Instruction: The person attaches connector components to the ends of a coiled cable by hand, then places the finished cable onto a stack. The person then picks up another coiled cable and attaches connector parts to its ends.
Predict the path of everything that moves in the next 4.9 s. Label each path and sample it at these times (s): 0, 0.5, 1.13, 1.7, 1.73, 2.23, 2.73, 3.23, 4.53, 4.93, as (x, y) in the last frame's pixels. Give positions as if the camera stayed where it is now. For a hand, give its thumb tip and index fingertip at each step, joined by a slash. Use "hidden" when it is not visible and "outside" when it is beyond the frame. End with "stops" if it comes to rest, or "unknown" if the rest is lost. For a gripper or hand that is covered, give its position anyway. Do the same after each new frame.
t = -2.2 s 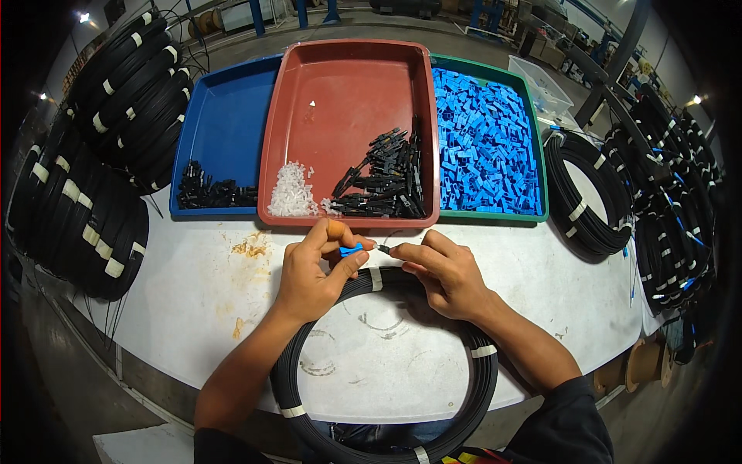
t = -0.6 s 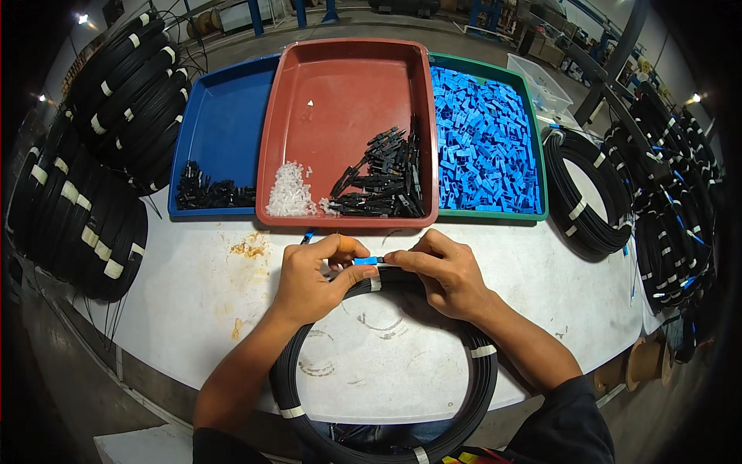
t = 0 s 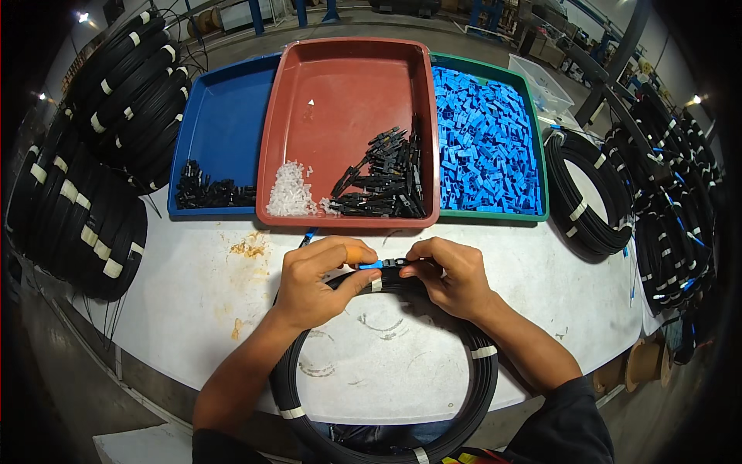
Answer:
small blue connector housing: (370, 266) (369, 284) (371, 289) (371, 286) (372, 286) (372, 277) hidden hidden hidden hidden
left hand: (379, 276)/(372, 258) (377, 291)/(368, 242) (379, 297)/(369, 266) (379, 290)/(360, 265) (380, 290)/(362, 266) (380, 282)/(375, 269) (382, 289)/(377, 283) stops
right hand: (403, 270)/(413, 259) (415, 285)/(413, 279) (419, 290)/(414, 285) (416, 286)/(411, 280) (415, 286)/(410, 281) (414, 280)/(411, 277) (404, 282)/(404, 271) stops

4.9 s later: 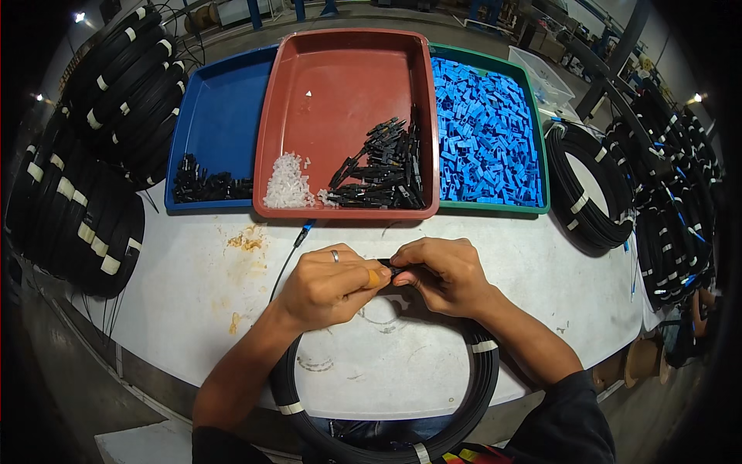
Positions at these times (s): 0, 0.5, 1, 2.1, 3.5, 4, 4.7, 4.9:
right hand: (397, 276)/(400, 264) (405, 279)/(401, 272) (407, 276)/(404, 270) (409, 283)/(406, 276) stops

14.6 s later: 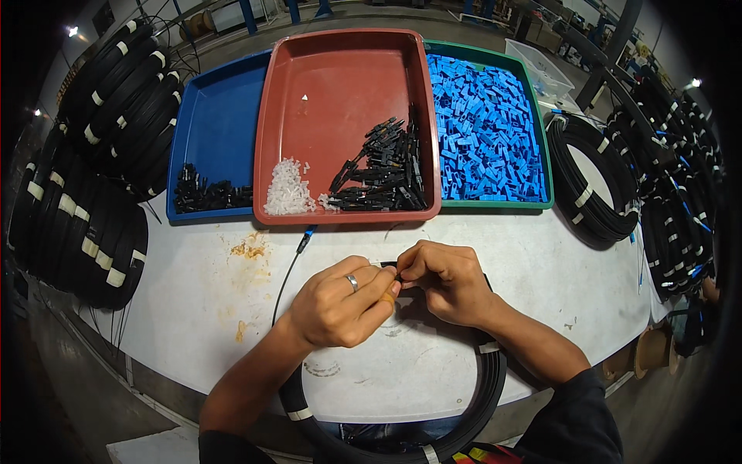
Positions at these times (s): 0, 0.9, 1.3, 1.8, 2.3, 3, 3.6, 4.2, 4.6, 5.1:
coiled black cable with white tape bands: (392, 365) (392, 366) (390, 365) (392, 368) (389, 368) (368, 383) (331, 401) (374, 370) (389, 369) (409, 362)
small blue connector housing: hidden hidden hidden hidden (369, 236) (342, 265) (363, 196) (441, 246) (434, 231) (432, 218)
left hand: (390, 288)/(381, 290) (389, 287)/(384, 292) (390, 283)/(376, 276) (388, 281)/(390, 282) (242, 368)/(227, 353) outside/(316, 414) outside (412, 463)/(428, 447) (451, 451)/(493, 440) (378, 375)/(342, 320)
right hand: (418, 282)/(416, 276) (420, 282)/(409, 277) (414, 275)/(408, 268) (410, 275)/(406, 272) (402, 276)/(399, 225) (396, 287)/(394, 237) (313, 243)/(326, 162) (489, 285)/(475, 259) (574, 280)/(572, 264) (498, 298)/(506, 278)

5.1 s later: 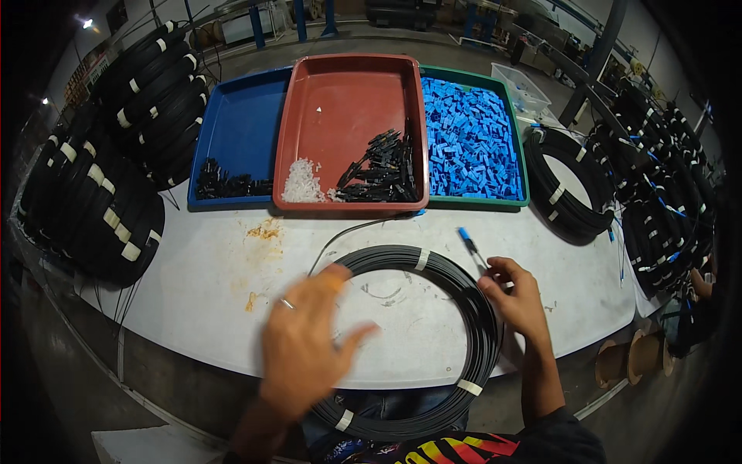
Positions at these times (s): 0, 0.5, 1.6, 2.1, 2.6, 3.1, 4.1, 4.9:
coiled black cable with white tape bands: (400, 342) (390, 342) (569, 237) (577, 176) (569, 178) stops
small blue connector housing: (420, 212) (432, 218) (644, 152) (637, 164) (639, 169) (641, 168) (642, 160) hidden
left hand: (373, 335)/(343, 281) (329, 329)/(321, 258) (494, 201)/(530, 158) (538, 141)/(559, 129) (533, 141)/(553, 135) (530, 140)/(551, 137) (566, 170)/(557, 170) (173, 338)/(169, 321)
right hand: (479, 280)/(487, 265) (468, 330)/(504, 274) (616, 266)/(635, 245) (611, 197)/(622, 186) (604, 198)/(613, 187) (602, 201)/(611, 189) (588, 174)/(591, 173) (275, 282)/(274, 270)

